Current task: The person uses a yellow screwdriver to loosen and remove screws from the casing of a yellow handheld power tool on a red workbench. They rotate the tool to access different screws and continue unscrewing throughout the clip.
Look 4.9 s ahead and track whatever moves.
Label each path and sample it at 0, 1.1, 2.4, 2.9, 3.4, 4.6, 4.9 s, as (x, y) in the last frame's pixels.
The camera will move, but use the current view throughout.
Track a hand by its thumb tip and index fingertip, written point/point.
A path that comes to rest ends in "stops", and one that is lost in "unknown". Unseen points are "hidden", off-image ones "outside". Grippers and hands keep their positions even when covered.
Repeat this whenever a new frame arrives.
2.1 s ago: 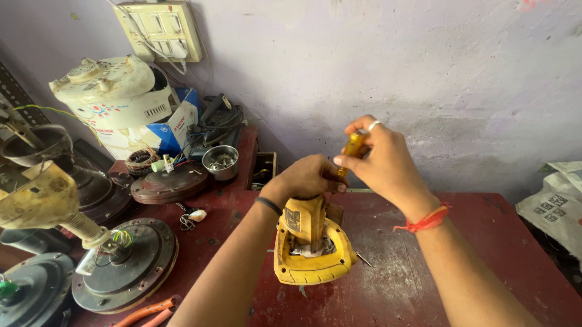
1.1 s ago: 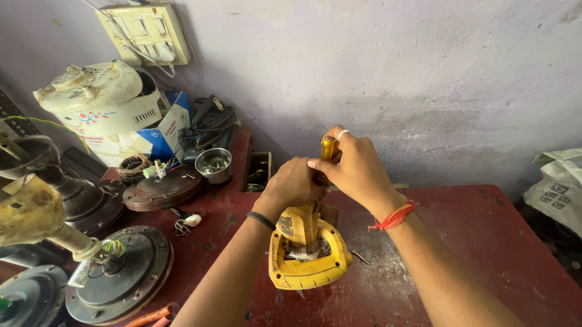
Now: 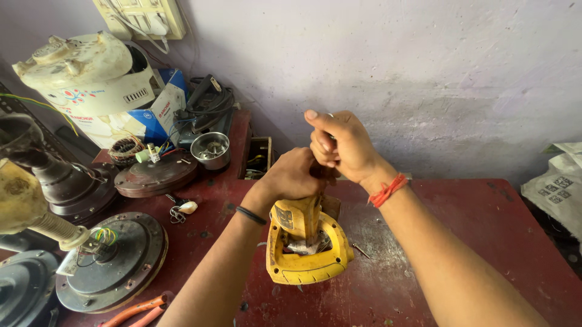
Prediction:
yellow screwdriver: (326, 154) (328, 153) (334, 153) (325, 152) (327, 152) (303, 130) (305, 131)
left hand: (330, 185)/(326, 174) (340, 171)/(331, 160) (336, 175)/(330, 168) (343, 176)/(319, 173) (341, 174)/(324, 170) (318, 134)/(306, 148) (321, 137)/(307, 149)
right hand: (312, 115)/(333, 147) (328, 142)/(324, 131) (338, 135)/(318, 121) (322, 136)/(311, 121) (320, 139)/(315, 113) (328, 204)/(319, 194) (333, 203)/(320, 192)

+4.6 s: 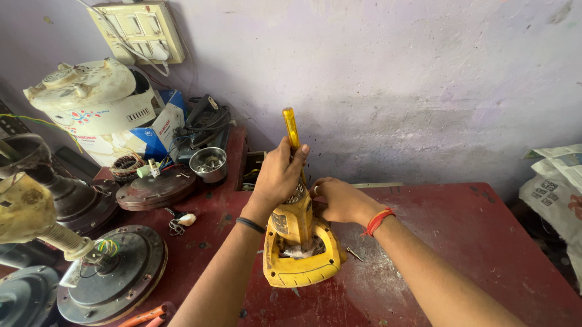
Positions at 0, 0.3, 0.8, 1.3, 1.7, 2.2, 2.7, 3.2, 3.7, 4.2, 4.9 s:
right hand: (320, 210)/(311, 201) (324, 209)/(312, 199) (323, 208)/(316, 202) (323, 209)/(316, 202) (322, 208)/(319, 207) (320, 206)/(322, 204) (324, 210)/(318, 204) (323, 209)/(320, 206) (324, 207)/(318, 202) (376, 219)/(377, 233) (351, 261)/(339, 260)

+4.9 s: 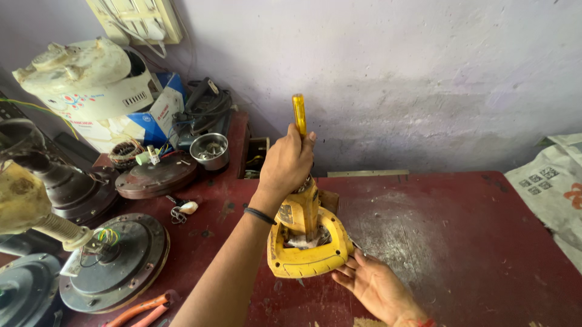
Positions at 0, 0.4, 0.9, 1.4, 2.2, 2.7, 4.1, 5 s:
yellow screwdriver: (301, 127) (301, 128) (345, 169) (351, 210) (347, 206) (341, 207) (343, 211) (343, 226)
left hand: (313, 135)/(301, 143) (314, 135)/(302, 143) (354, 182)/(343, 182) (352, 239)/(354, 227) (342, 251)/(345, 245) (338, 242)/(343, 239) (338, 246)/(344, 245) (346, 233)/(347, 231)
right hand: (357, 252)/(344, 251) (351, 261)/(335, 254) (387, 225)/(396, 210) (345, 211)/(347, 187) (337, 205)/(350, 185) (340, 206)/(332, 185) (332, 179)/(344, 206) (344, 204)/(348, 231)

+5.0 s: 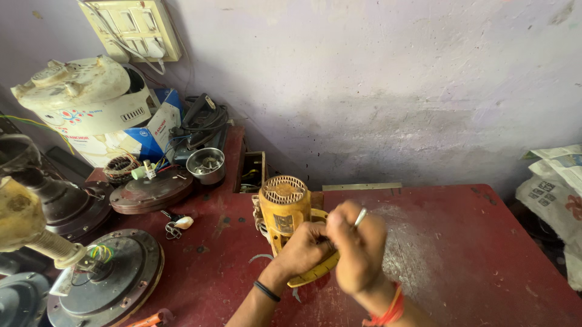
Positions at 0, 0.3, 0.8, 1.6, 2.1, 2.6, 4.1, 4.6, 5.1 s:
yellow screwdriver: (340, 238) (344, 216) (343, 215) (340, 214) (335, 215) (355, 215) (339, 212) (348, 203) (348, 198)
left hand: (343, 245)/(343, 243) (345, 261)/(327, 231) (339, 269)/(319, 255) (337, 272)/(322, 253) (338, 271)/(326, 254) (337, 272)/(325, 251) (341, 254)/(329, 237) (344, 235)/(350, 229) (342, 225)/(348, 219)
right hand: (341, 217)/(345, 242) (341, 177)/(342, 199) (339, 175)/(345, 197) (332, 175)/(327, 184) (318, 183)/(317, 207) (365, 158)/(353, 172) (338, 231)/(343, 219) (352, 225)/(341, 209) (352, 189)/(346, 191)

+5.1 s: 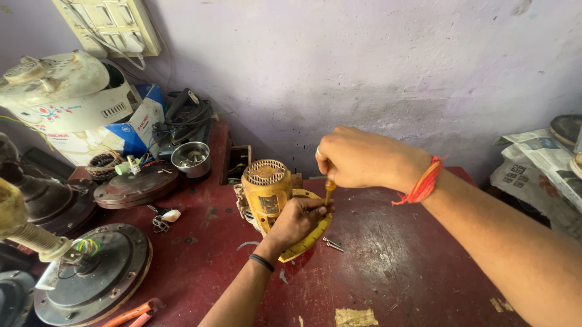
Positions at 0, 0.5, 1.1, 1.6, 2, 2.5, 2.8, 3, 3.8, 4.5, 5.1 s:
yellow screwdriver: (330, 182) (329, 179) (339, 183) (334, 175) (332, 175) (328, 168) (329, 167) (332, 171) (337, 171) (328, 172) (334, 168)
right hand: (331, 171)/(327, 174) (337, 171)/(321, 170) (336, 165)/(341, 158) (339, 162)/(335, 161) (337, 163)/(329, 165) (320, 168)/(322, 146) (318, 166)/(318, 145) (340, 166)/(323, 168) (340, 160)/(332, 163) (329, 169)/(317, 153) (326, 167)/(323, 150)

